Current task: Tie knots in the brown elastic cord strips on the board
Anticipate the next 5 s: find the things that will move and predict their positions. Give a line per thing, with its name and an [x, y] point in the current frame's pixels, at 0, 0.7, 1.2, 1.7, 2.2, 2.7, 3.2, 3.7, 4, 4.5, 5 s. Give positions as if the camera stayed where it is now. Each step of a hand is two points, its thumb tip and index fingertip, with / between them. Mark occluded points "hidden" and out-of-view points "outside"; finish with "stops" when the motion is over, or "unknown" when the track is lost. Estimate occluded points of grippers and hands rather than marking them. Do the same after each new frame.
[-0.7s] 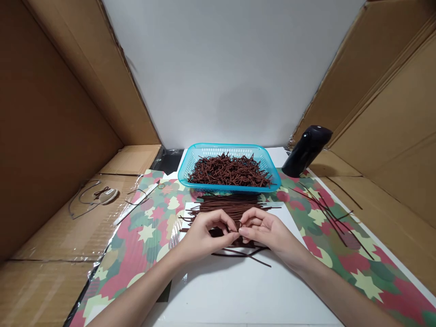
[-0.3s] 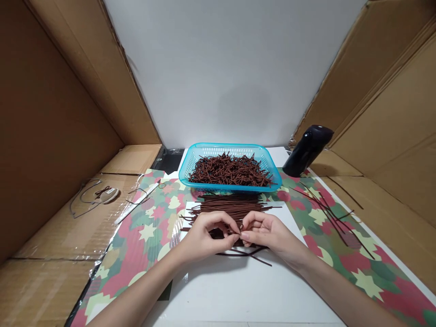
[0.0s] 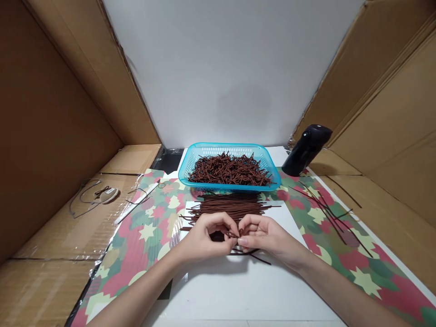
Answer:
brown elastic cord strip: [238, 239] [238, 243] [238, 246] [238, 250] [237, 249] [238, 258] hidden hidden hidden hidden hidden
left hand: [234, 242]/[237, 238] [235, 250]/[233, 244] [233, 253]/[236, 247] [228, 258]/[234, 252] [232, 253]/[233, 243] [218, 204]/[220, 206] [229, 223]/[229, 224] [234, 226]/[233, 227] [236, 225]/[235, 227] [227, 214]/[223, 222] [221, 207]/[218, 214]
right hand: [239, 242]/[240, 234] [245, 250]/[251, 239] [241, 249]/[249, 240] [244, 259]/[253, 244] [245, 258]/[252, 242] [254, 260]/[259, 242] [250, 221]/[249, 224] [246, 223]/[243, 225] [245, 225]/[244, 231] [249, 216]/[248, 225] [260, 229]/[262, 232]

